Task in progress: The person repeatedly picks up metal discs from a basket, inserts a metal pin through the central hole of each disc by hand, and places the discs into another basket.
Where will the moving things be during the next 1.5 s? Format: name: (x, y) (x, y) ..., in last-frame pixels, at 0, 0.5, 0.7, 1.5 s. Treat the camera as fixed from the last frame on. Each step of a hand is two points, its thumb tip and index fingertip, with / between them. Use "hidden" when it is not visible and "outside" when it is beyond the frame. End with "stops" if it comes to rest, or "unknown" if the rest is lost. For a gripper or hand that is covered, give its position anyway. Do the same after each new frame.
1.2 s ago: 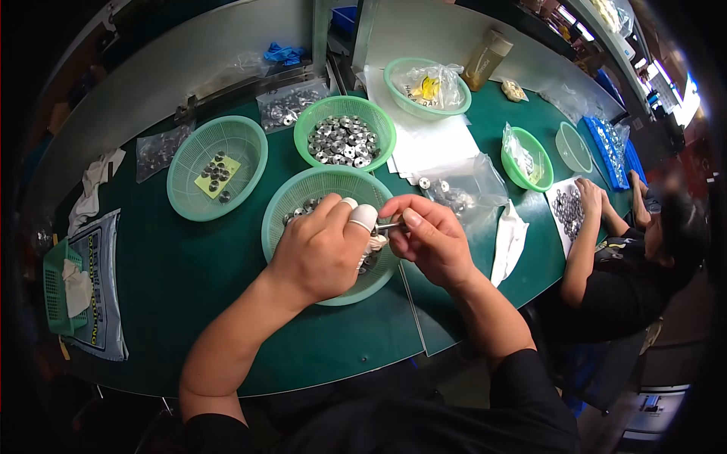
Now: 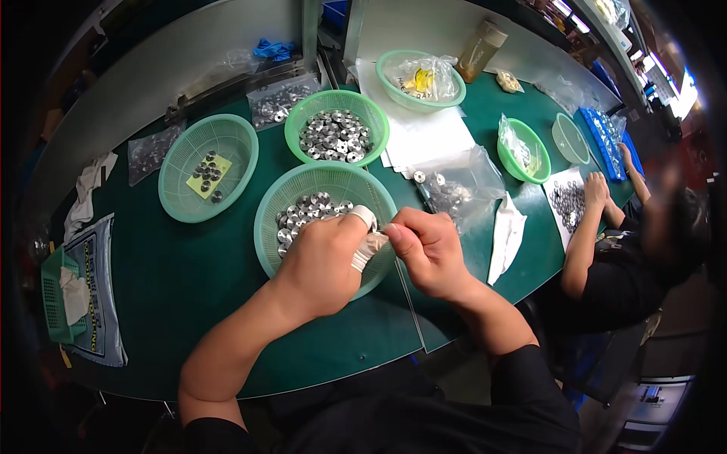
left hand: (366, 244)/(361, 238) (364, 204)/(370, 229) (399, 259)/(387, 216) (284, 423)/(266, 412)
right hand: (388, 226)/(399, 246) (393, 226)/(399, 242) (393, 229)/(401, 245) (453, 384)/(464, 362)

